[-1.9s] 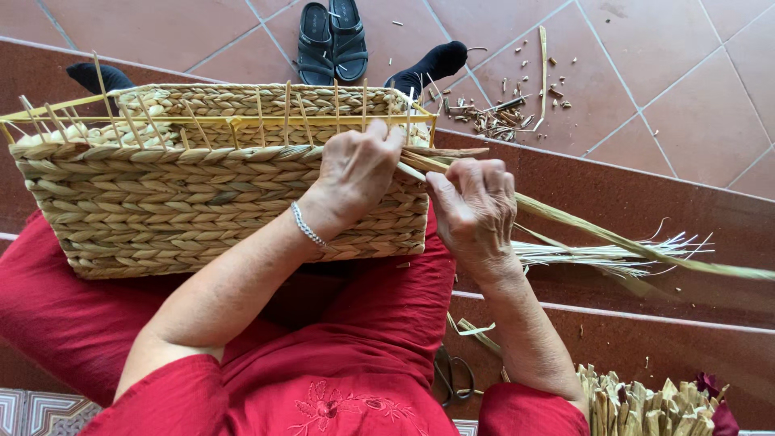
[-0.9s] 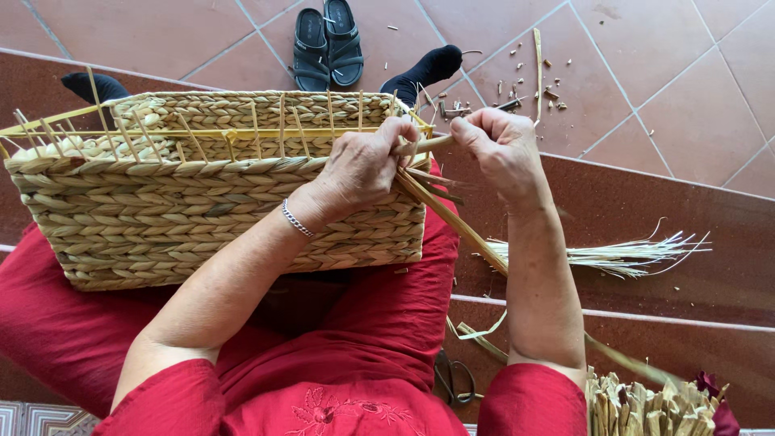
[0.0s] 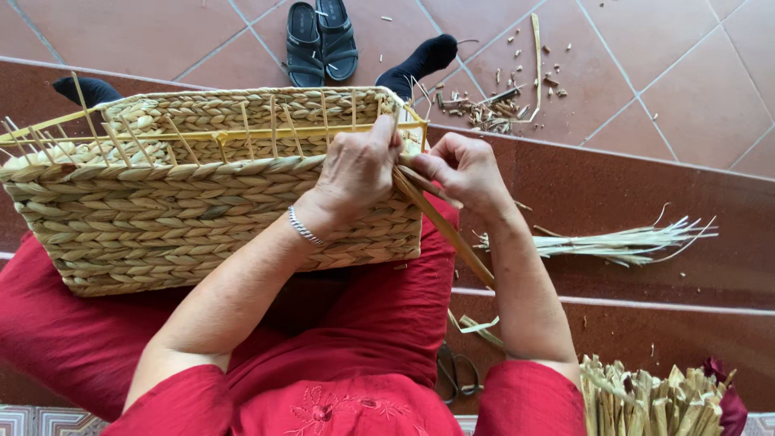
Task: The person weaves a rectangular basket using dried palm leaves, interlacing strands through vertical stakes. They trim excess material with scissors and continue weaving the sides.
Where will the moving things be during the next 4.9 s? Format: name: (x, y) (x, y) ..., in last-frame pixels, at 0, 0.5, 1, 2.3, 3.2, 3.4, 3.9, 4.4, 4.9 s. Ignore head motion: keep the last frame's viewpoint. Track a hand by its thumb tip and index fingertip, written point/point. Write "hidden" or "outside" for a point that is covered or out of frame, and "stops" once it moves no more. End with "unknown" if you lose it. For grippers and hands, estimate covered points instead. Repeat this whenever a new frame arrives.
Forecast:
rectangular woven basket: (218, 196) (319, 191) (320, 181) (220, 197) stops
long dried palm leaf strand: hidden hidden hidden (598, 164) (526, 177) (524, 181) (551, 199) (455, 219) (448, 206)
broad dried palm leaf strand: (454, 236) (408, 231) (413, 237) hidden (428, 192) (426, 196) (565, 68) (471, 48) (422, 54)
tapered dried palm leaf strand: (430, 187) (443, 163) (442, 152) (597, 144) (542, 165) (541, 166) (582, 166) hidden hidden
left hand: (398, 144)/(394, 141) (332, 133)/(338, 132) (329, 130)/(330, 127) (390, 176)/(391, 167) (400, 163)/(417, 139) (404, 178)/(417, 154) (416, 150)/(417, 128) (404, 148)/(408, 128) (404, 164)/(402, 155)
right hand: (417, 157)/(428, 164) (564, 284)/(580, 281) (606, 391)/(610, 396) (411, 149)/(424, 155) (432, 207)/(436, 175) (430, 210)/(433, 175) (458, 136)/(457, 133) (432, 138)/(436, 129) (418, 134)/(429, 127)

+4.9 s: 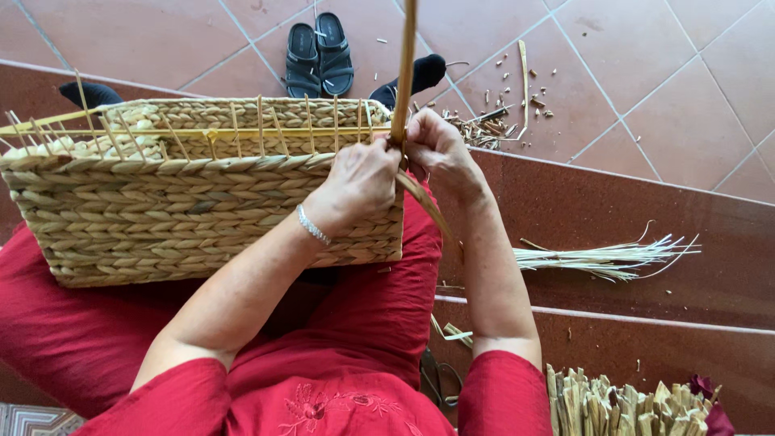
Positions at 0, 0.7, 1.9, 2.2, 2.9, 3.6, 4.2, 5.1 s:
rectangular woven basket: (208, 196) (216, 191) (236, 192) (282, 180) (216, 196) stops
long dried palm leaf strand: (430, 211) (425, 220) (421, 224) (421, 224) (421, 224) (421, 224) (420, 227) (497, 218)
broad dried palm leaf strand: (406, 67) (315, 79) (447, 134) (485, 150) (485, 150) (485, 150) (530, 176) hidden
left hand: (390, 171)/(389, 163) (234, 243)/(250, 227) (244, 239)/(255, 228) (165, 233)/(165, 218) (36, 184)/(24, 169) (45, 191)/outside (380, 163)/(384, 149) (411, 138)/(395, 153)
right hand: (403, 143)/(413, 136) (428, 149)/(426, 132) (520, 150)/(512, 160) (524, 156)/(498, 152) (541, 166)/(511, 139) (434, 143)/(425, 136) (430, 172)/(418, 173) (410, 143)/(412, 148)

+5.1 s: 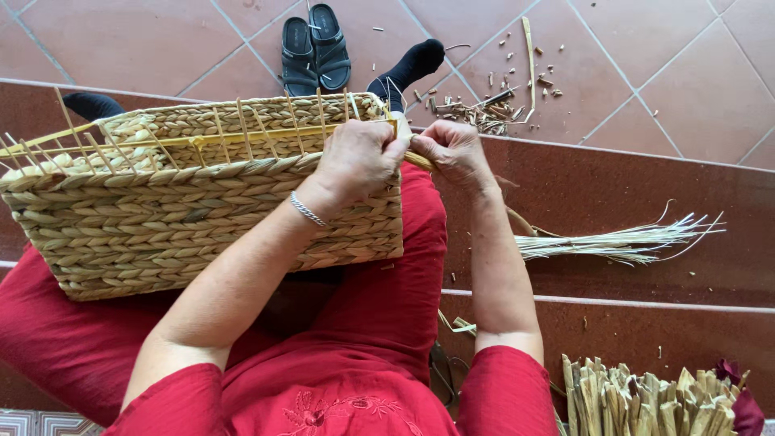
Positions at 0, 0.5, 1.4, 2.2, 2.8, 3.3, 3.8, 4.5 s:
rectangular woven basket: (212, 200) (203, 199) (284, 180) (222, 225) (212, 226) (235, 222) (215, 236) (222, 218)
long dried palm leaf strand: (503, 208) (441, 176) (266, 273) (233, 305) (219, 327) (249, 314) (237, 332) (238, 330)
broad dried palm leaf strand: hidden hidden (280, 174) (218, 210) (210, 187) (126, 177) (218, 158) (227, 199)
left hand: (408, 131)/(392, 147) (388, 124)/(366, 137) (84, 138)/(99, 126) (97, 189)/(104, 182) (103, 202)/(111, 181) (138, 193)/(146, 181) (152, 221)/(117, 177) (125, 185)/(106, 193)
right hand: (408, 136)/(411, 140) (421, 141)/(416, 147) (406, 201)/(448, 164) (272, 237)/(269, 206) (224, 214)/(226, 195) (0, 221)/outside (201, 170)/(194, 162) (232, 213)/(261, 210)

